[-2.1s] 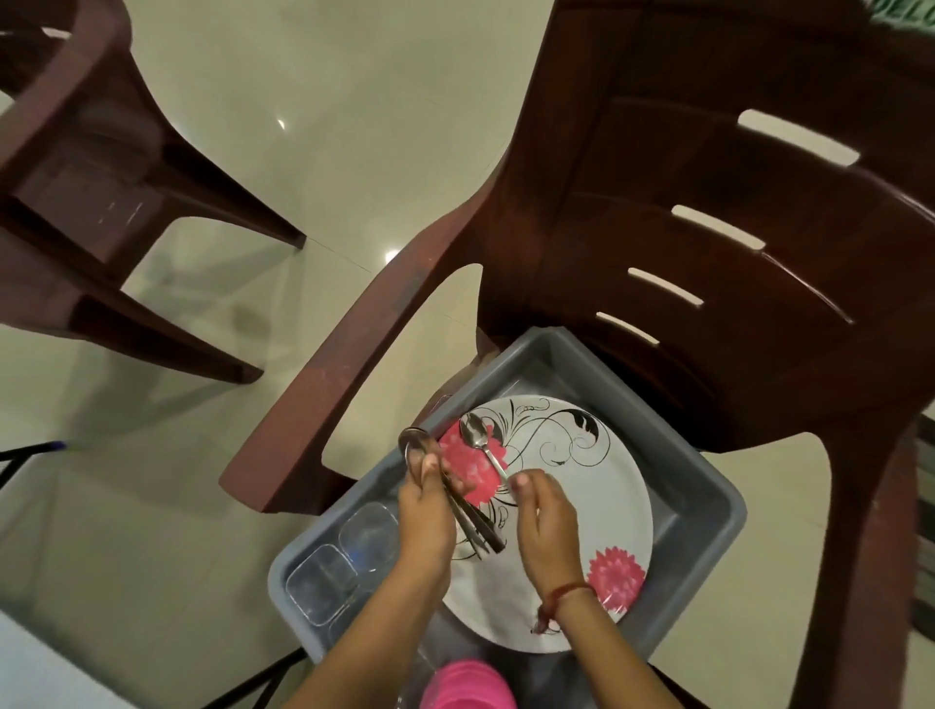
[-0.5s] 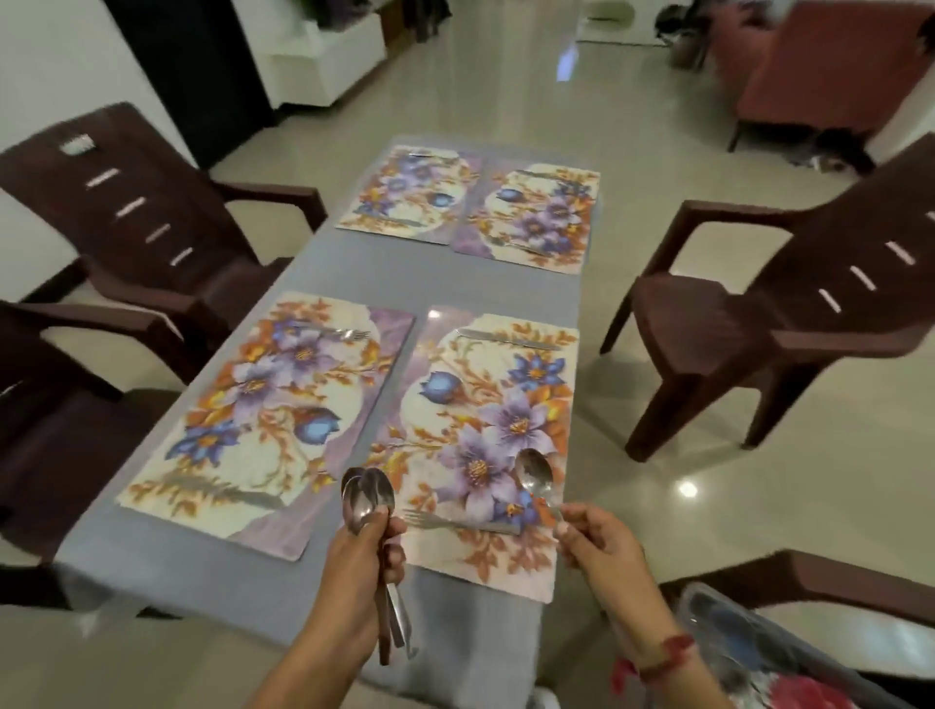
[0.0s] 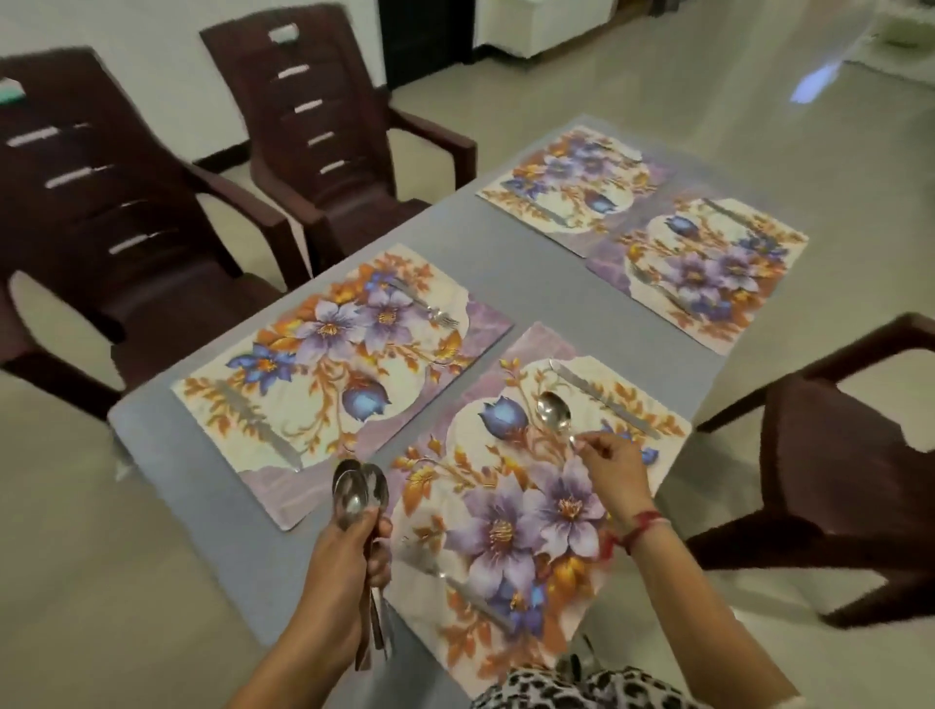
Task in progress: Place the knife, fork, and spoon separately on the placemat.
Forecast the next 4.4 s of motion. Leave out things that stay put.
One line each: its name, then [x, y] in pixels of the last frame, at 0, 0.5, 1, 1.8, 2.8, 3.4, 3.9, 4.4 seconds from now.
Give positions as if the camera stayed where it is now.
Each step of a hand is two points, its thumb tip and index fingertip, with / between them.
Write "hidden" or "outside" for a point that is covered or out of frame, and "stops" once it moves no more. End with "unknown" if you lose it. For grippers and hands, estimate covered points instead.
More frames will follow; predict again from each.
steel spoon: [562, 427] [584, 405] [591, 395] stops
steel spoon: hidden hidden hidden hidden hidden hidden [808, 57] [776, 23]
steel spoon: hidden hidden hidden hidden hidden hidden [794, 58] [749, 60]
left hand: [371, 508]/[382, 516] [491, 464]/[511, 469] [586, 368]/[591, 356] [710, 210]/[715, 204] [749, 151]/[774, 146] [781, 67]/[794, 64] [788, 48]/[797, 46] [744, 41]/[735, 49]
right hand: [577, 443]/[570, 442] [609, 411]/[602, 413] [616, 420]/[617, 416] [746, 231]/[745, 230] [767, 172]/[772, 175] [801, 88]/[814, 77] [812, 67]/[822, 62] [786, 32]/[787, 32]

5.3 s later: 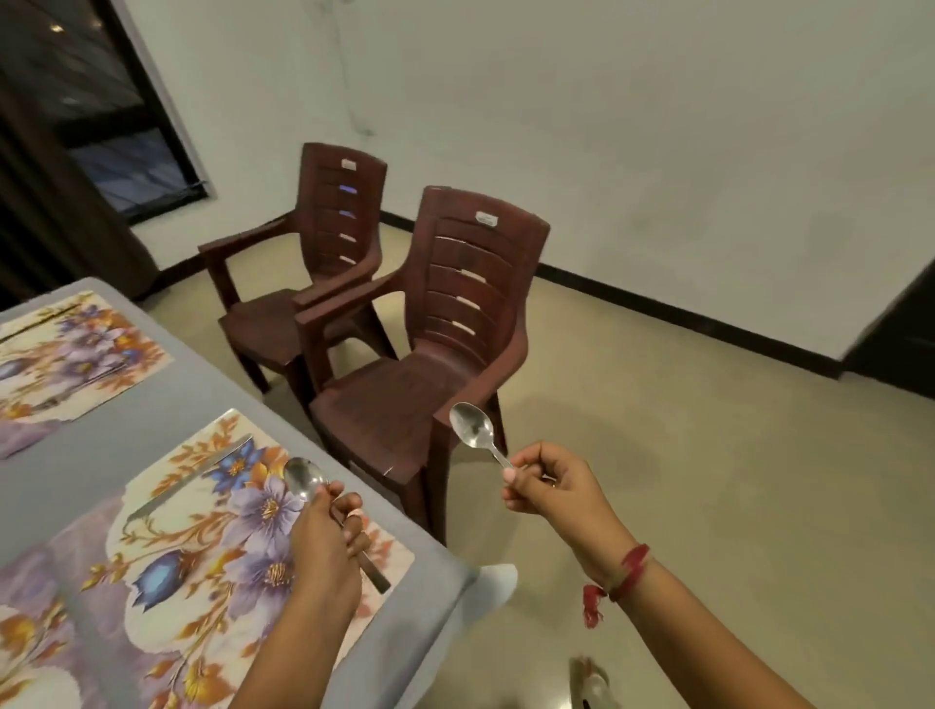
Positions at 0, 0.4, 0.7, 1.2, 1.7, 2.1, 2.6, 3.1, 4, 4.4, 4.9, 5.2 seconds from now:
steel spoon: [492, 449] [460, 359] [377, 372] [249, 395] [165, 475] [161, 487] [169, 483] [135, 453] [70, 395] [70, 395] hidden hidden
steel spoon: [336, 519] [333, 475] [297, 552] [229, 551] [229, 617] [192, 584] [238, 567] [133, 435] [28, 336] [21, 331] [19, 330] [28, 327]
left hand: [324, 484]/[343, 490] [314, 448]/[327, 432] [266, 528]/[275, 511] [168, 539]/[181, 526] [164, 630]/[161, 614] [131, 599]/[130, 576] [186, 585]/[184, 565] [76, 439]/[66, 425] outside [8, 367]/[2, 372] outside outside
right hand: [507, 475]/[510, 477] [474, 379]/[476, 377] [393, 383]/[392, 386] [267, 398]/[265, 399] [187, 466]/[179, 472] [191, 478]/[193, 470] [185, 474]/[184, 477] [150, 417]/[153, 411] [51, 318]/[56, 323] [41, 311]/[44, 318] [30, 315]/[38, 315] [2, 274]/outside

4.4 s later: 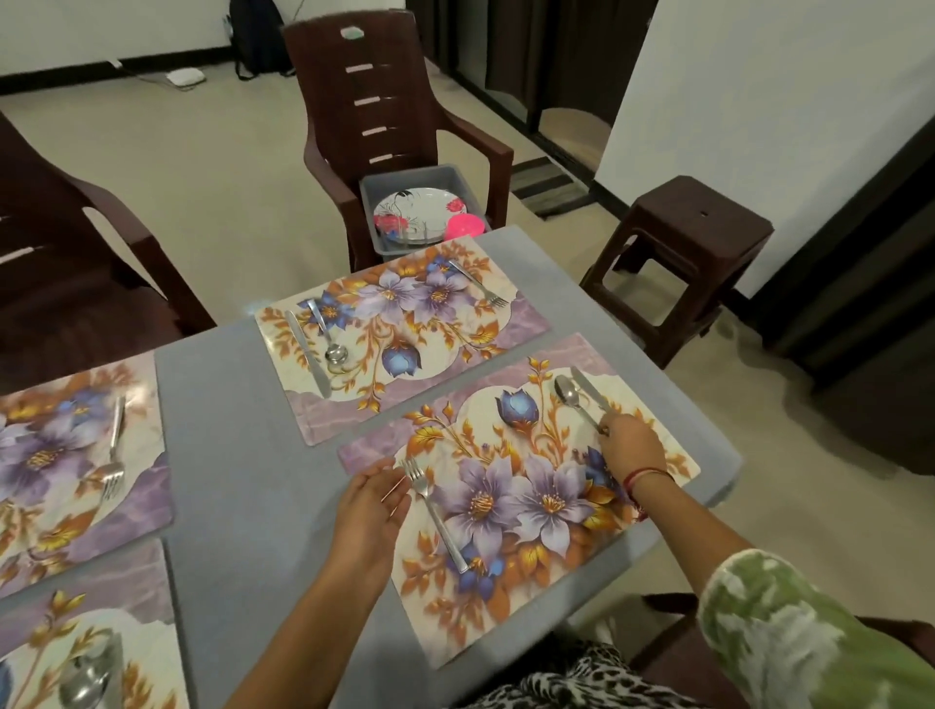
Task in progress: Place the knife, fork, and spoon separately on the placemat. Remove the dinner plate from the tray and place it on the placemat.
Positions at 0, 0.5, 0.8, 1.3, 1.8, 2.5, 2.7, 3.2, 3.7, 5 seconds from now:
left hand: [394, 469]/[397, 458] [499, 394]/[505, 383] [510, 380]/[506, 371] [621, 353]/[622, 348] [726, 241]/[730, 238] [633, 197]/[631, 196] [580, 166]/[580, 169] [488, 160]/[487, 156] [430, 143]/[431, 144] unknown
right hand: [610, 434]/[606, 434] [599, 424]/[611, 427] [660, 391]/[645, 384] [776, 356]/[767, 348] [822, 275]/[823, 265] [704, 201]/[699, 195] [647, 162]/[642, 159] [533, 124]/[527, 121] [456, 112]/[453, 113] [428, 185]/[430, 189]

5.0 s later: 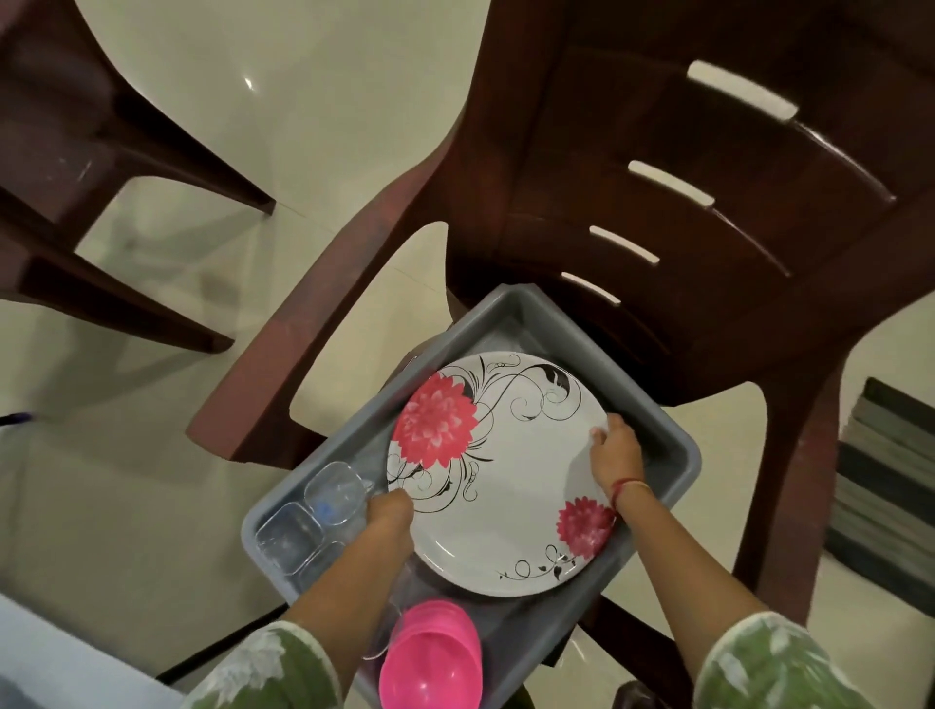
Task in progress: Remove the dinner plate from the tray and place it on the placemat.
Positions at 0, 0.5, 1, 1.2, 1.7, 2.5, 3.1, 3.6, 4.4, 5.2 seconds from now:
white plate with pink flowers and black swirls: [503, 472] [528, 473] [532, 543] outside outside outside outside outside outside outside
right hand: [597, 429]/[601, 426] [643, 422]/[647, 415] [781, 478]/[752, 464] [667, 502]/[642, 458] outside outside outside outside outside outside

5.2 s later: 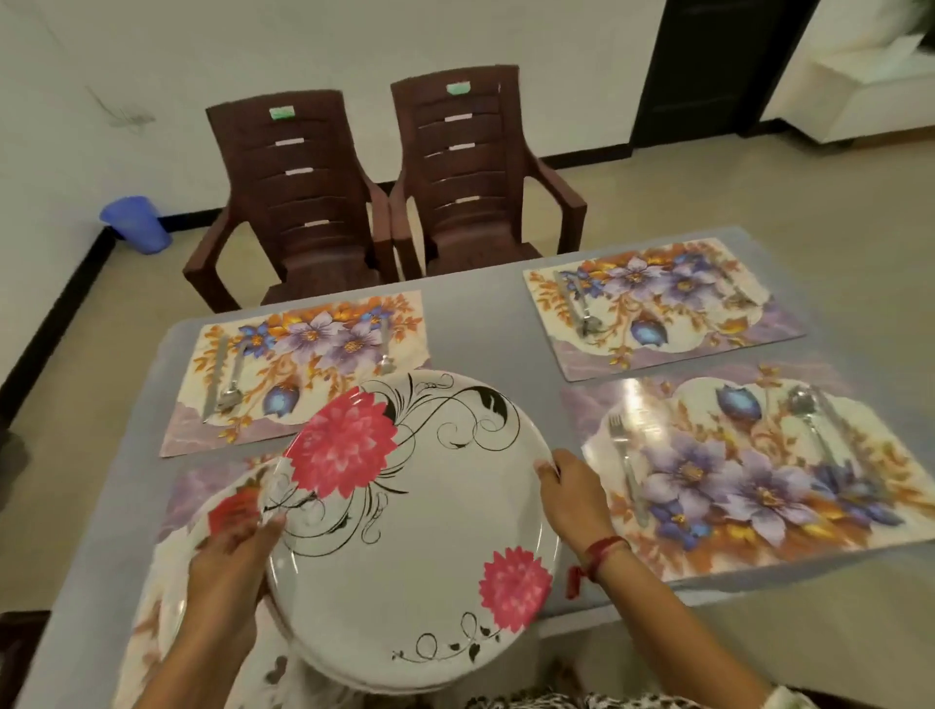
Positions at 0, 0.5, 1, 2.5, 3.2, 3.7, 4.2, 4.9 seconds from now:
white plate with pink flowers and black swirls: [411, 526] [688, 502] [768, 479] [898, 358] outside [808, 181] [708, 153] [658, 242]
left hand: [285, 526]/[287, 521] [543, 485]/[563, 489] [636, 470]/[632, 456] [790, 343]/[794, 339] [868, 248]/[872, 245] [770, 189]/[752, 197] [707, 170]/[707, 168] [723, 265]/[738, 270]
right hand: [544, 456]/[546, 480] [803, 454]/[810, 474] [850, 438]/[865, 448] outside outside [819, 136]/[819, 131] [682, 121]/[681, 119] [583, 221]/[579, 225]

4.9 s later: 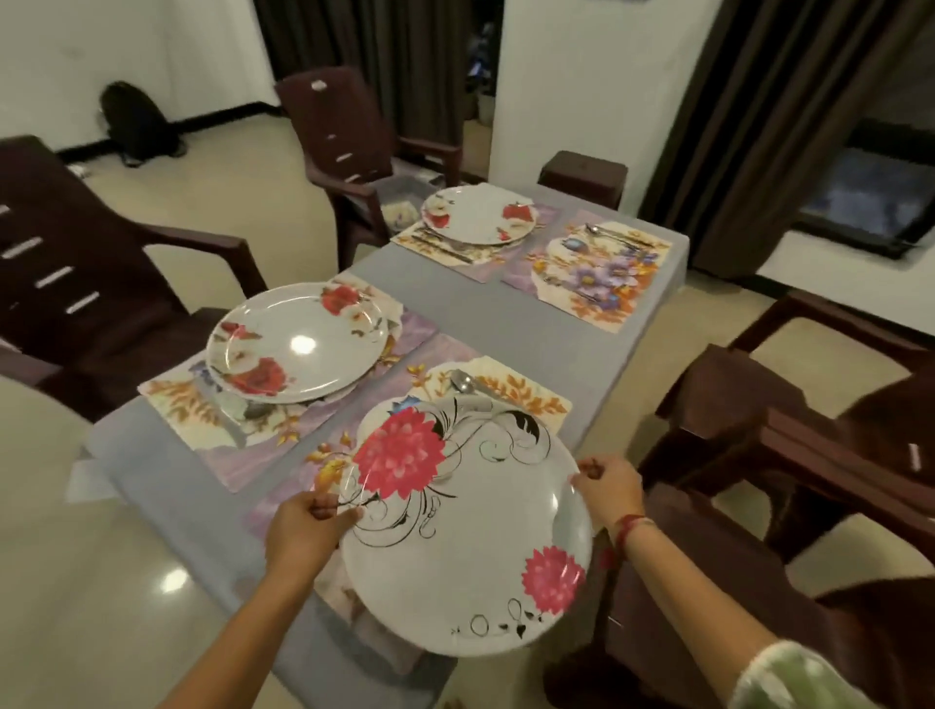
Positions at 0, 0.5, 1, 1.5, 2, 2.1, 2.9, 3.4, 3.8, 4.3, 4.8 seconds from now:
white plate with pink flowers and black swirls: [465, 522] [446, 485] [441, 485] [436, 475] [449, 379] [471, 345] [610, 265] [606, 269] [597, 274] [581, 265] [581, 265]
left hand: [363, 512]/[341, 513] [347, 507]/[331, 507] [336, 513]/[323, 512] [333, 510]/[322, 509] [366, 393]/[362, 385] [406, 351]/[399, 349] [574, 274]/[572, 269] [571, 283]/[568, 278] [564, 290]/[558, 288] [568, 232]/[552, 227] [612, 176]/[596, 179]
right hand: [573, 476]/[571, 470] [526, 422]/[521, 418] [503, 405]/[518, 400] [495, 400]/[504, 396] [493, 319]/[500, 317] [505, 292]/[514, 290] [629, 227]/[627, 229] [627, 229]/[626, 231] [627, 233]/[616, 231] [623, 202]/[615, 200] [625, 168]/[622, 164]

